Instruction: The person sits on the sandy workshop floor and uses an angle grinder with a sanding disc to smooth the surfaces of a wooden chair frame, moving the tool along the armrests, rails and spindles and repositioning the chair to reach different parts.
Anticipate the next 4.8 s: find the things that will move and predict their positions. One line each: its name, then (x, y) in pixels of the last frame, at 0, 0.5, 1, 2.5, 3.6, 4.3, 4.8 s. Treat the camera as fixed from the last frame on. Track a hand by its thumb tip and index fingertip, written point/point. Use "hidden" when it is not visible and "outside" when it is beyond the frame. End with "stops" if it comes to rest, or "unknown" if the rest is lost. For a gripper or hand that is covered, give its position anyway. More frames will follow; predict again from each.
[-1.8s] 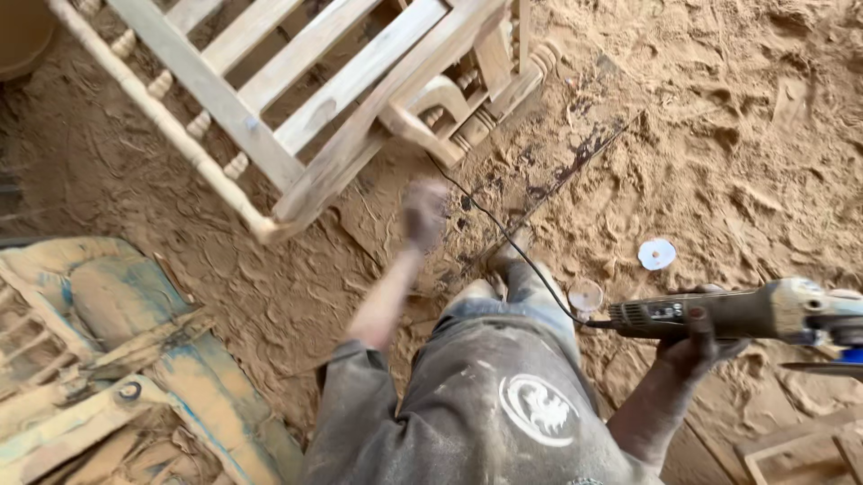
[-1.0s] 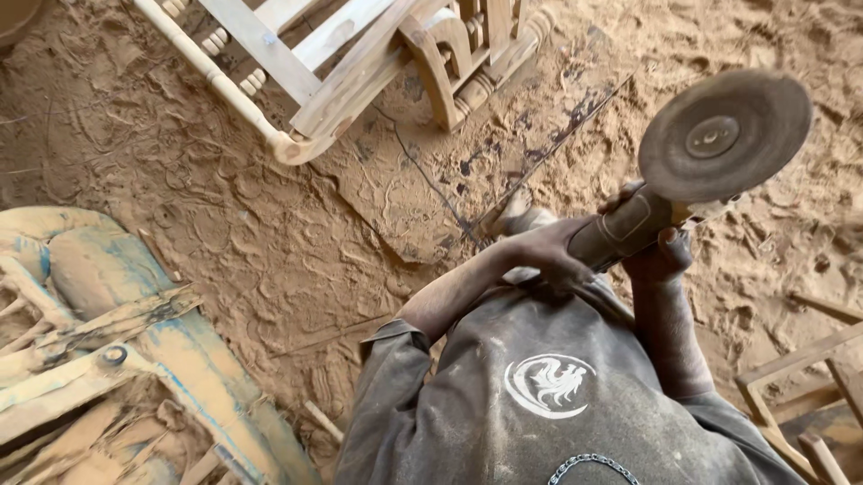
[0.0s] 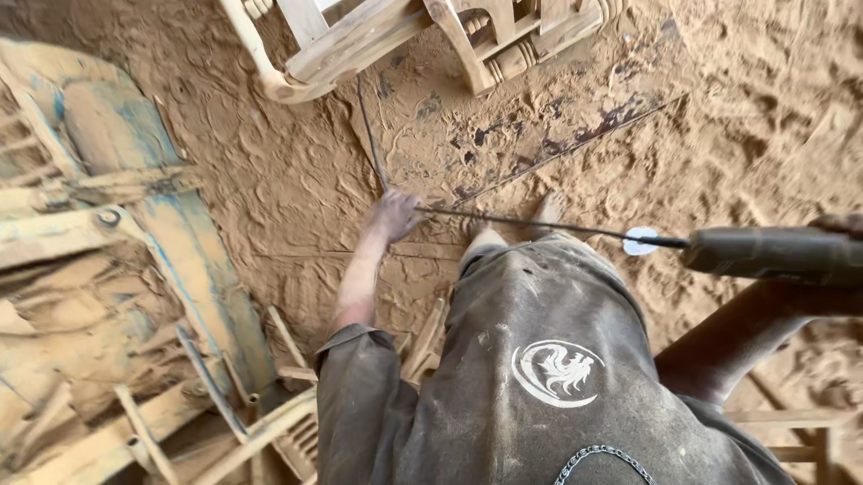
angle grinder with blue sanding disc: (796, 256) (860, 229) (829, 173) (626, 169) (628, 90) (641, 72) (650, 39)
left hand: (430, 210)/(425, 196) (466, 263)/(467, 268) (473, 351)/(476, 350) (561, 217)/(556, 174) (587, 135)/(593, 102) (600, 121)/(603, 93) (610, 101)/(612, 67)
right hand: outside outside (840, 199)/(840, 138) (604, 186)/(624, 171) (605, 98)/(632, 96) (617, 84)/(647, 77) (627, 59)/(638, 36)

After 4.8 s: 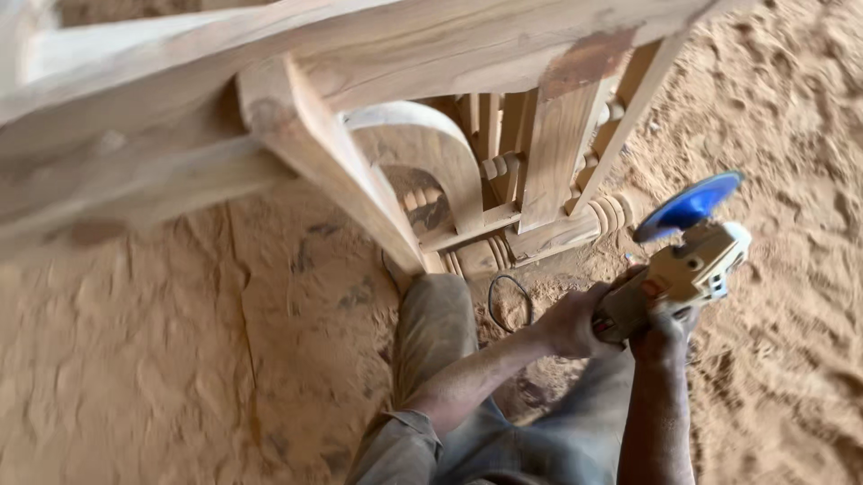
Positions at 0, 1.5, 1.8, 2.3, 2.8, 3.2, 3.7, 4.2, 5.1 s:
angle grinder with blue sanding disc: (681, 272) (472, 99) (469, 93) (479, 143) (494, 98) (526, 111) (527, 98) (516, 113) (593, 120)
left hand: (620, 351)/(617, 298) (512, 198)/(479, 162) (515, 203)/(472, 158) (519, 219)/(495, 190) (522, 196)/(482, 157) (531, 204)/(501, 169) (532, 201)/(501, 162) (529, 211)/(493, 168) (568, 199)/(538, 162)
right hand: (650, 296)/(659, 264) (424, 189)/(439, 129) (417, 184)/(434, 142) (442, 210)/(450, 171) (443, 186)/(455, 127) (464, 183)/(478, 131) (451, 177)/(476, 120) (452, 193)/(472, 136) (533, 179)/(566, 118)

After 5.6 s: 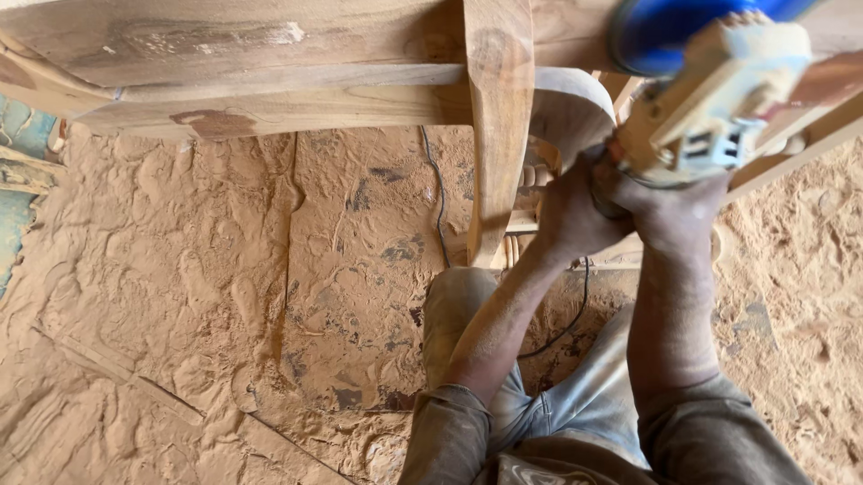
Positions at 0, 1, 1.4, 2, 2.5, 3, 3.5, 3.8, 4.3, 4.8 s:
angle grinder with blue sanding disc: (715, 105) (767, 138) (714, 96) (604, 126) (804, 136) (798, 116) (643, 126) (813, 137) (836, 133) (760, 160)
left hand: (649, 204)/(631, 158) (680, 222)/(674, 163) (645, 206)/(616, 143) (604, 213)/(591, 180) (727, 220)/(712, 183) (714, 215)/(698, 153) (636, 216)/(625, 178) (757, 220)/(760, 169) (751, 217)/(741, 163) (720, 227)/(724, 186)
right hand: (613, 166)/(645, 118) (679, 161)/(727, 127) (617, 165)/(673, 99) (553, 192)/(577, 146) (726, 179)/(770, 139) (706, 172)/(747, 125) (602, 196)/(630, 137) (736, 186)/(815, 132) (752, 168)/(781, 145) (705, 210)/(753, 152)

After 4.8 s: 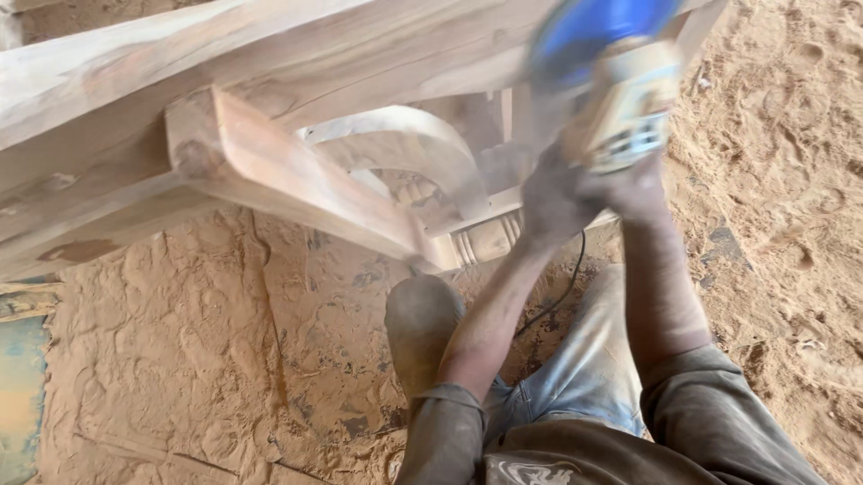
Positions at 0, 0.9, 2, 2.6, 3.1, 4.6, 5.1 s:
angle grinder with blue sanding disc: (620, 105) (825, 9) (583, 65) (858, 8) outside (690, 54) (643, 83)
left hand: (615, 178)/(604, 138) (734, 137)/(705, 66) (600, 149)/(588, 129) (769, 117)/(721, 69) (756, 110)/(713, 53) (659, 156)/(657, 119) (623, 172)/(618, 141)
right hand: (580, 171)/(606, 101) (733, 75)/(764, 12) (549, 152)/(582, 64) (769, 72)/(778, 29) (767, 56)/outside (652, 131)/(710, 41) (610, 158)/(644, 77)

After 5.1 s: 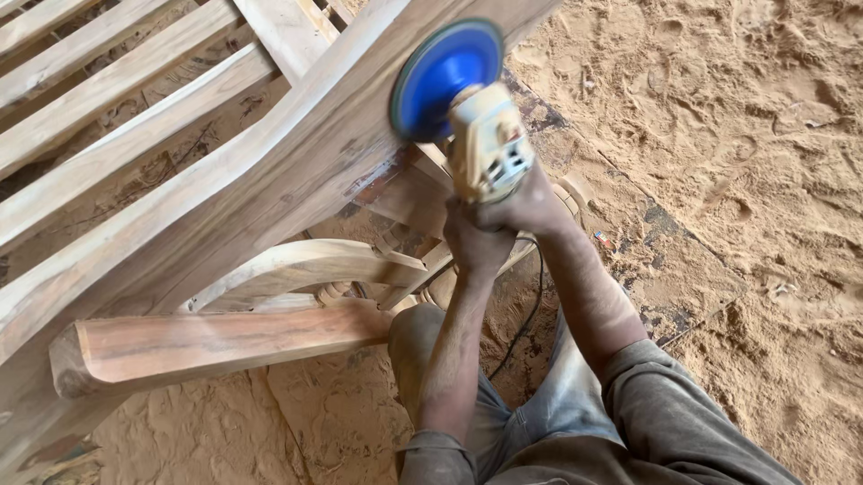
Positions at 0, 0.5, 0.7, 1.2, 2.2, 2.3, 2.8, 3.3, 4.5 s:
angle grinder with blue sanding disc: (485, 137) (602, 57) (561, 85) (488, 137) (421, 192) (430, 188) (570, 83) (493, 138) (418, 182)
left hand: (510, 207)/(493, 185) (578, 146)/(538, 124) (552, 174)/(520, 131) (509, 200)/(500, 184) (467, 233)/(440, 213) (473, 232)/(445, 211) (558, 163)/(519, 139) (510, 205)/(472, 179) (467, 234)/(448, 222)
right hand: (478, 210)/(479, 137) (556, 133)/(550, 98) (528, 155)/(524, 106) (475, 208)/(471, 141) (427, 255)/(417, 207) (430, 253)/(419, 206) (528, 157)/(527, 125) (457, 218)/(458, 165) (415, 252)/(406, 206)

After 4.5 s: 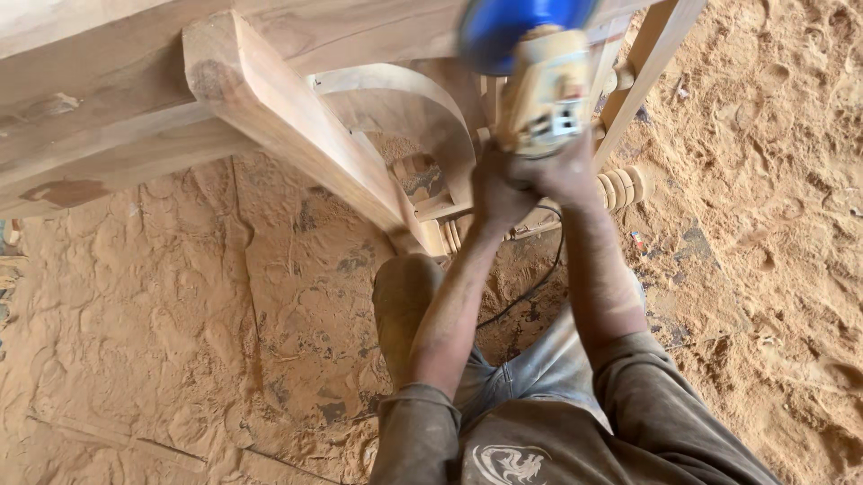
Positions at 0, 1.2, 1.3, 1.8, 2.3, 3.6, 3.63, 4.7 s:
angle grinder with blue sanding disc: (543, 89) (500, 71) (471, 79) (577, 78) (568, 34) (798, 135) (789, 148) (603, 237)
left hand: (554, 169)/(541, 149) (515, 164)/(494, 136) (499, 166)/(475, 137) (562, 168)/(545, 133) (544, 146)/(518, 113) (743, 177)/(716, 151) (728, 193)/(701, 166) (566, 298)/(551, 260)
right hand: (513, 158)/(526, 106) (454, 149)/(473, 87) (436, 163)/(444, 109) (524, 148)/(540, 96) (501, 113)/(532, 42) (758, 151)/(777, 103) (741, 169)/(759, 123) (539, 279)/(557, 246)

